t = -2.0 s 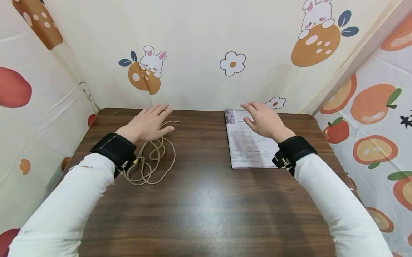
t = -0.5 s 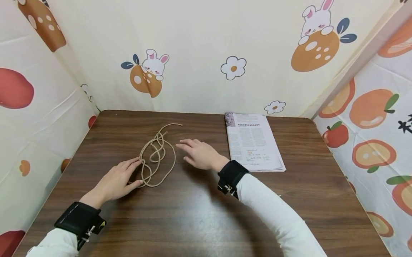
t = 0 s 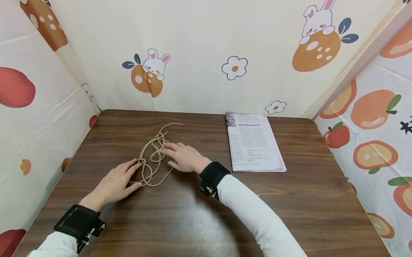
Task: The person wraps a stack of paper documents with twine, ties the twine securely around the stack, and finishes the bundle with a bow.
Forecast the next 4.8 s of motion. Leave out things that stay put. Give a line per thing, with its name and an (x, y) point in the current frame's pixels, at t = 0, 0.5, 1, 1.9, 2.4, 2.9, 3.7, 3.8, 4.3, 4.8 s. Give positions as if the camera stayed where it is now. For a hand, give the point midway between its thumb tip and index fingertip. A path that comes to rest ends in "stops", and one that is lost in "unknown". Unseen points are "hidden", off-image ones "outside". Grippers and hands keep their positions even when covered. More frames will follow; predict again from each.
beige twine: (155, 154) (157, 155) (163, 157) (185, 160) (194, 164) (201, 166) (201, 168) (201, 167) (200, 168) (195, 168)
left hand: (139, 175) (142, 176) (145, 177) (157, 183) (166, 189) unknown
right hand: (163, 157) (161, 169) (174, 170) (203, 177) (214, 183) (220, 186) (221, 186) (221, 186) (221, 185) (229, 174)

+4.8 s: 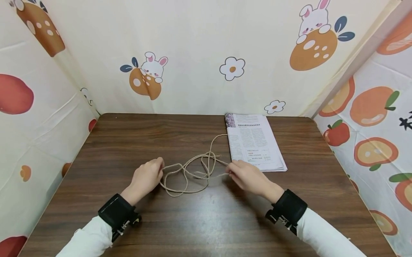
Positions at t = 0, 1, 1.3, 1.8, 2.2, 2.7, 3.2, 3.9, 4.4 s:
beige twine: (195, 170) (195, 168) (195, 164) (201, 159) (208, 157) (211, 162) (209, 173) stops
left hand: (160, 170) (140, 171) (134, 170) (128, 170) (119, 167) (112, 172) (122, 182) (163, 169) (184, 159)
right hand: (229, 175) (270, 160) (282, 157) (296, 149) (311, 145) (314, 154) (298, 172) (258, 167) (241, 167)

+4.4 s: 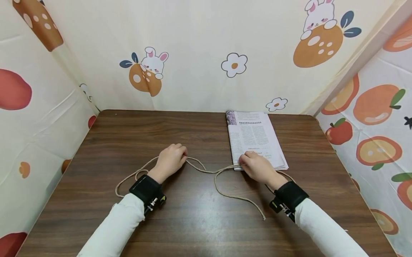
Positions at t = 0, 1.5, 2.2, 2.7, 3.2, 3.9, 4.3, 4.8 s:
beige twine: (211, 171) (216, 176) (217, 178) (217, 178) (218, 180) (219, 178) stops
left hand: (184, 157) (150, 163) (163, 161) (186, 170) (175, 174) (168, 175) stops
right hand: (242, 165) (269, 164) (261, 163) (254, 166) (265, 167) (291, 161) (300, 161) (287, 164)

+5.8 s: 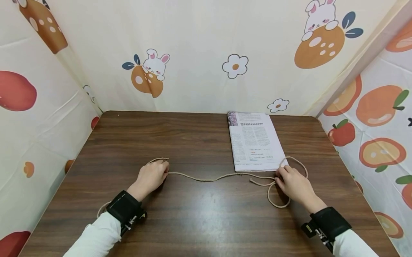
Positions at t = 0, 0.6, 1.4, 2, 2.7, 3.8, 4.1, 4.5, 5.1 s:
beige twine: (220, 178) (221, 176) (221, 174) (222, 174) (234, 175) stops
left hand: (164, 175) (164, 174) (164, 172) (165, 172) (187, 157) (229, 140) (231, 140) (236, 139) (235, 142)
right hand: (279, 179) (292, 179) (310, 178) (310, 177) (296, 159) (281, 140) (281, 144) (281, 147) (278, 146)

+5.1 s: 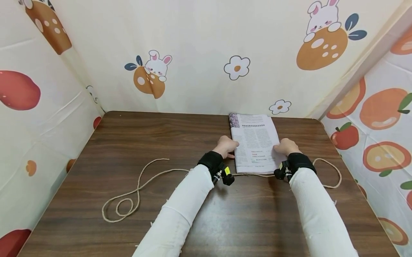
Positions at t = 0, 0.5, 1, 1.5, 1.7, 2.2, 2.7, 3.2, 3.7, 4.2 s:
stack of printed papers: (257, 143) (257, 143) (258, 143) (257, 141) (255, 140) (247, 139) (233, 146) (224, 155) (220, 171) (219, 178)
left hand: (236, 144) (236, 145) (236, 146) (237, 143) (234, 141) (223, 140) (208, 148) (195, 158) (190, 175) (190, 183)
right hand: (280, 148) (280, 148) (279, 147) (275, 145) (272, 143) (264, 141) (253, 146) (245, 155) (243, 172) (242, 181)

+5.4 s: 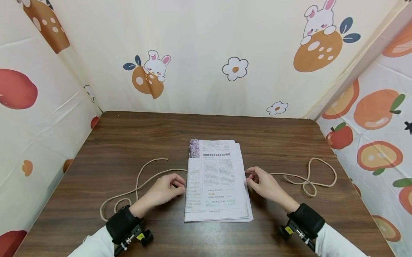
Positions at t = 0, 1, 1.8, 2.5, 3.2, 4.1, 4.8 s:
beige twine: (177, 170) (169, 170) (168, 170) (169, 164) (190, 152) (209, 158) (216, 170)
left hand: (183, 188) (142, 171) (139, 175) (155, 158) (182, 153) (203, 160) (185, 164)
right hand: (248, 178) (239, 180) (225, 182) (219, 177) (210, 163) (216, 156) (257, 146)

